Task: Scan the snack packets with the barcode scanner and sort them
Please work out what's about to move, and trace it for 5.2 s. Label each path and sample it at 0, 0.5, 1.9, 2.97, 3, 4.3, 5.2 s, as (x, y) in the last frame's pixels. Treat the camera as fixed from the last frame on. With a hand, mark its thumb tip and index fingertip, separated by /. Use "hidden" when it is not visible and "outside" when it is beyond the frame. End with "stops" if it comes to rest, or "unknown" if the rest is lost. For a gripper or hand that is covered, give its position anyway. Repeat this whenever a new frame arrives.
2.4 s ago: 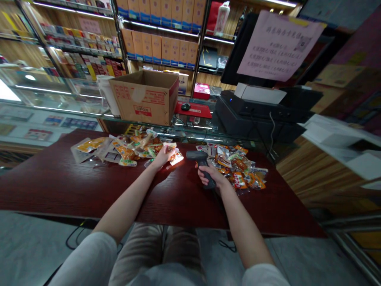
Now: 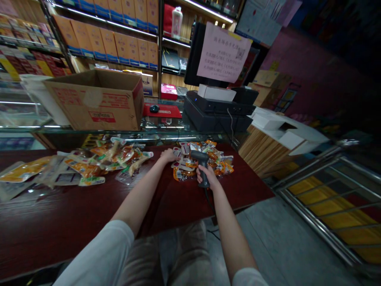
grey snack packet with red dot: hidden (170, 148) (149, 150) (145, 152) (145, 152) hidden hidden
grey flat snack packet: (187, 164) (187, 164) (187, 164) (182, 163) (182, 163) (163, 150) (156, 154)
right hand: (199, 166)/(197, 164) (201, 167)/(198, 166) (205, 168)/(203, 168) (203, 168)/(203, 170) (203, 168)/(203, 169) (199, 172)/(197, 171) (204, 167)/(203, 169)

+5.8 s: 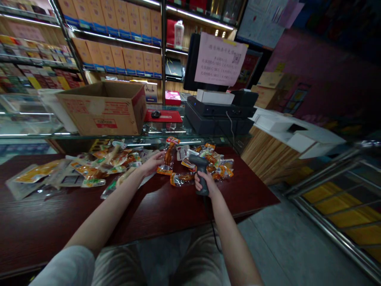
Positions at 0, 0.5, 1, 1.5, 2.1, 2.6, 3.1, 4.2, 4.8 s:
dark grey barcode scanner: (201, 168) (194, 172) (196, 171) (201, 169) (203, 166) (203, 167) (200, 169) (211, 165) (204, 168)
orange drumstick snack packet: (168, 156) (168, 151) (164, 155) (153, 155) (151, 157) (151, 157) (151, 157) hidden hidden
grey snack packet with red dot: (183, 153) (183, 153) (183, 153) (183, 153) (183, 150) (174, 154) (172, 162) (144, 157) (144, 157)
small orange and white snack packet: hidden hidden hidden (189, 163) (189, 163) (189, 163) (189, 163) (186, 161) (171, 153)
left hand: (166, 164)/(169, 153) (169, 160)/(168, 149) (161, 159)/(162, 150) (165, 162)/(162, 159) (184, 157)/(177, 152) (170, 158)/(168, 151) (169, 164)/(169, 156) (185, 165)/(178, 161) (170, 154)/(173, 153)
right hand: (198, 171)/(198, 173) (192, 177)/(191, 177) (194, 175)/(192, 174) (198, 171)/(199, 173) (200, 169)/(201, 172) (200, 169)/(201, 174) (197, 173)/(195, 173) (207, 167)/(207, 170) (201, 170)/(203, 177)

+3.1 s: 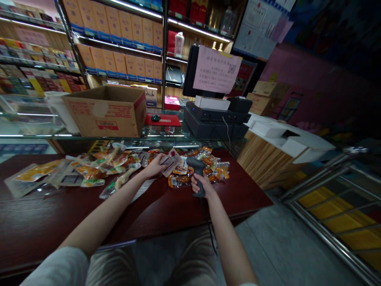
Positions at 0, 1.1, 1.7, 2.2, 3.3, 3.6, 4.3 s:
dark grey barcode scanner: (198, 171) (208, 167) (201, 169) (193, 174) (204, 169) (204, 167) (218, 166)
grey snack packet with red dot: (170, 163) (143, 158) (143, 158) (143, 158) hidden hidden hidden
small orange and white snack packet: (181, 167) (184, 163) (170, 154) (168, 156) (152, 158) (159, 159) (157, 157)
long orange-ended meat snack packet: (179, 181) (179, 181) (179, 181) (179, 181) (179, 181) (179, 181) (185, 168)
left hand: (168, 166)/(168, 158) (183, 167)/(176, 163) (169, 155)/(172, 155) (167, 158)/(167, 161) (153, 155)/(151, 152) (160, 158)/(161, 155) (182, 168)/(181, 164)
right hand: (194, 174)/(192, 175) (204, 169)/(204, 172) (198, 172)/(200, 178) (193, 176)/(189, 178) (201, 169)/(203, 177) (202, 165)/(202, 170) (216, 167)/(213, 168)

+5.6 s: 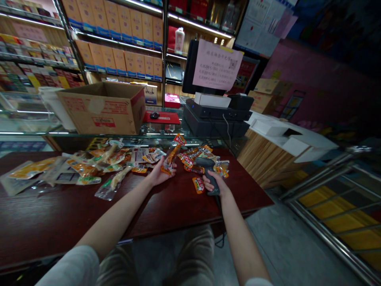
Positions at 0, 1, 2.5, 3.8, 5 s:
dark grey barcode scanner: (208, 170) (204, 172) (210, 168) (217, 164) (211, 167)
long orange-ended meat snack packet: (172, 154) (169, 152) (151, 150) (144, 154) (144, 154)
orange-ended meat snack packet: (188, 159) (188, 159) (188, 159) (189, 152) (177, 159)
left hand: (165, 156)/(173, 160) (163, 154)/(169, 154) (166, 159)/(166, 155) (185, 160)/(180, 156) (174, 167)/(170, 165)
right hand: (208, 171)/(202, 173) (204, 174)/(199, 176) (208, 171)/(207, 175) (214, 166)/(211, 166) (208, 169)/(209, 173)

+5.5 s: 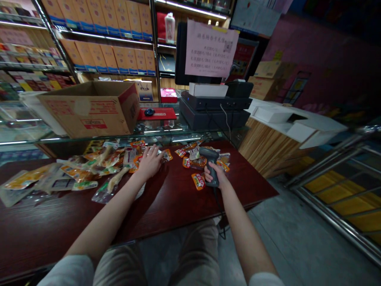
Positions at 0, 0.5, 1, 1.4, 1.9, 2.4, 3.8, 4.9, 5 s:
orange and red meat snack packet: (188, 149) (188, 149) (188, 144) (185, 150) (180, 153) (159, 157) hidden hidden hidden
grey snack packet with red dot: hidden hidden hidden hidden hidden (194, 150) (181, 143) (163, 153) (166, 156)
left hand: (159, 161)/(162, 152) (179, 156)/(175, 153) (187, 151)/(184, 146) (182, 159)/(179, 153) (179, 161)/(175, 155) (167, 163)/(167, 158) (177, 146)/(176, 144) (158, 151)/(157, 142) (161, 153)/(162, 143)

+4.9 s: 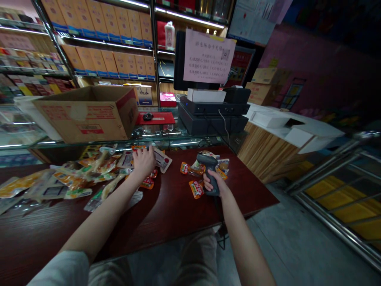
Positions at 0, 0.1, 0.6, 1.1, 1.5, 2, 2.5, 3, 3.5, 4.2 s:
dark grey barcode scanner: (210, 167) (209, 167) (209, 168) (219, 165) (220, 165) (209, 167) (202, 166) (198, 168) (197, 169) (195, 170)
grey snack packet with red dot: (161, 160) (163, 162) (162, 170) (169, 172) stops
green-edged meat snack packet: hidden hidden (201, 165) (201, 165) (203, 158) (176, 156) (167, 157) (166, 158) (157, 161) (161, 165)
left hand: (156, 157)/(154, 147) (158, 159)/(160, 149) (166, 173)/(166, 167) (196, 160)/(192, 156) (198, 162)/(195, 157) (175, 160)/(173, 153) (164, 159)/(162, 156) (163, 158)/(161, 157) (155, 151)/(162, 154) (149, 149)/(168, 152)
right hand: (208, 171)/(205, 172) (207, 171)/(205, 172) (206, 170)/(207, 175) (215, 164)/(214, 166) (216, 164)/(217, 168) (207, 170)/(207, 173) (200, 169)/(199, 173) (197, 172)/(198, 174) (196, 173)/(198, 176) (195, 175)/(194, 177)

